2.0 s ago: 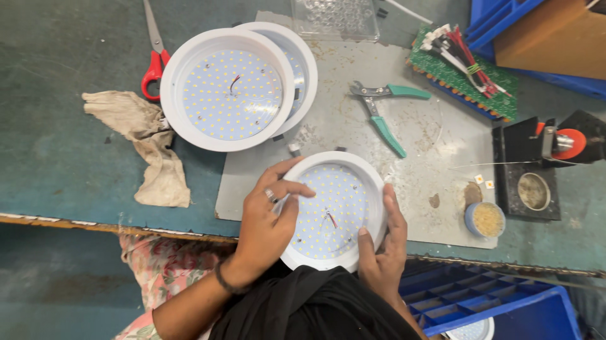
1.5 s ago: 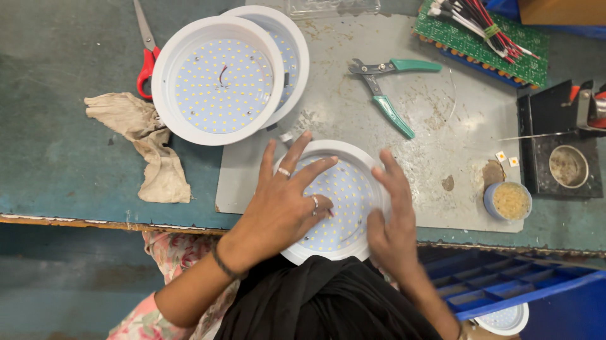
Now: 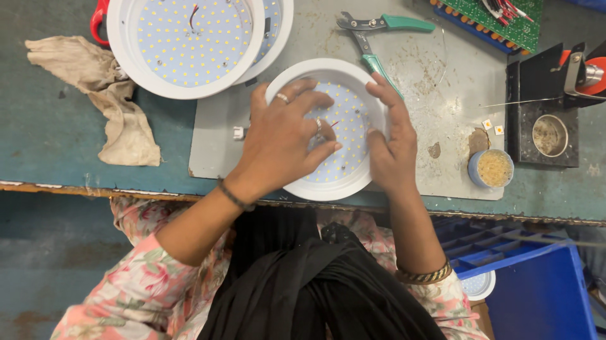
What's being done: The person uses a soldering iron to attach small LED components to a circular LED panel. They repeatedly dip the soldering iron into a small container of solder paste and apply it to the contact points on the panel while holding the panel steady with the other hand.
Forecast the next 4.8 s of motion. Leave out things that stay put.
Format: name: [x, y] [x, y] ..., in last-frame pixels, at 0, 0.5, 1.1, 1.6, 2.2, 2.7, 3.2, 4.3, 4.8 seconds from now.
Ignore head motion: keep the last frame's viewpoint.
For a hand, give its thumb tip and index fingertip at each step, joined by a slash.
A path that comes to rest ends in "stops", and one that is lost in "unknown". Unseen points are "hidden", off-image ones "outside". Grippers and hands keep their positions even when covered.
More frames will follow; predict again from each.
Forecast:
round LED panel in white housing: [325, 129] [333, 141] [351, 151] [352, 150] [350, 151] [349, 152] [348, 154] [346, 157] [351, 155]
small blue solder paste container: [491, 169] [491, 169] [491, 169] [491, 181] [381, 170] [377, 171] [384, 177] [489, 160] [489, 160]
left hand: [333, 148]/[326, 143] [336, 155]/[334, 148] [359, 157]/[355, 152] [349, 164]/[350, 157] [348, 162]/[341, 160] [349, 162]/[340, 160] [346, 164]/[341, 160] [339, 163]/[336, 160] [345, 162]/[343, 156]
right hand: [376, 138]/[370, 89] [389, 149]/[386, 93] [471, 182]/[569, 167] [455, 196]/[582, 182] [374, 198]/[450, 146] [371, 201]/[445, 149] [378, 205]/[460, 154] [533, 170]/outside outside

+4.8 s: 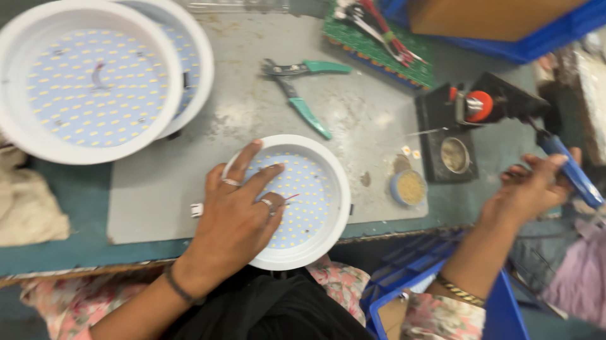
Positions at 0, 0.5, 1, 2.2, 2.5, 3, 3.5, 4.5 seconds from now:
round LED panel in white housing: [285, 202] [282, 207] [278, 215] stops
blue-handled soldering iron: [555, 149] [566, 221] [438, 230] [403, 236] [400, 236] [387, 245] [394, 242] [446, 230]
left hand: [279, 210]/[277, 204] [273, 214]/[266, 213] [267, 224]/[266, 217] [272, 225]/[267, 227] [272, 225]/[267, 228] [272, 226]/[268, 228] [272, 227]/[268, 228] [274, 226]/[271, 225]
right hand: [558, 162]/[570, 157] [587, 264]/[563, 244] [465, 224]/[443, 224] [422, 233]/[419, 235] [422, 230]/[418, 232] [407, 232]/[398, 249] [417, 235]/[403, 241] [478, 240]/[457, 231]

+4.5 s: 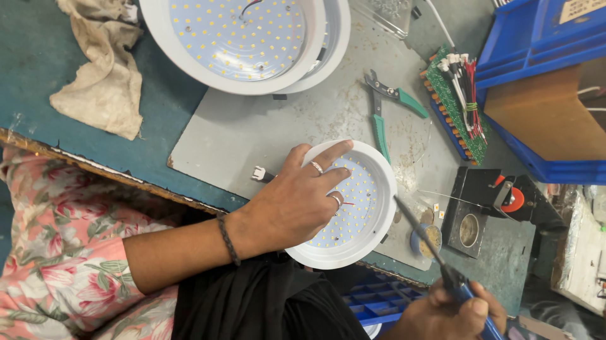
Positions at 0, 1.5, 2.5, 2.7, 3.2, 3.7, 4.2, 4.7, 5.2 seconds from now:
round LED panel in white housing: [337, 204] [335, 192] [350, 187] [349, 187] [347, 194] [346, 200] [343, 196] stops
small blue solder paste container: [427, 241] [427, 241] [427, 241] [427, 241] [427, 241] [432, 235] [400, 244] [355, 221] [353, 221]
blue-handled soldering iron: [458, 285] [413, 199] [424, 216] [417, 217] [426, 243] [472, 257] [460, 258] [417, 224] [415, 226]
left hand: [329, 209]/[323, 206] [368, 191]/[371, 174] [331, 193]/[337, 189] [337, 200]/[340, 197] [346, 200]/[340, 192] [343, 207]/[338, 198] [335, 202]/[331, 198] stops
right hand: [487, 305]/[462, 290] [363, 214]/[412, 201] [368, 222]/[418, 223] [362, 220]/[413, 223] [376, 236]/[425, 248] [416, 233]/[475, 249] [375, 256]/[455, 260] [335, 239]/[404, 234] [333, 241]/[402, 237]

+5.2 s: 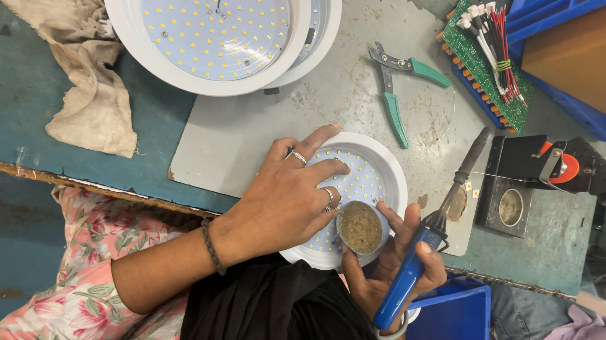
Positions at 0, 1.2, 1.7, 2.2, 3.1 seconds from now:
small blue solder paste container: [362, 228] [453, 227] stops
blue-handled soldering iron: [432, 230] [507, 268] [472, 269] [428, 269] [436, 265]
left hand: [334, 214]/[329, 202] [329, 203]/[326, 194] [331, 202]/[328, 193] [331, 206]/[327, 195] [329, 207]/[327, 197]
right hand: [343, 249]/[413, 247] [430, 242]/[495, 266] [475, 304]/[487, 278] [446, 265]/[441, 273] [464, 264]/[452, 277]

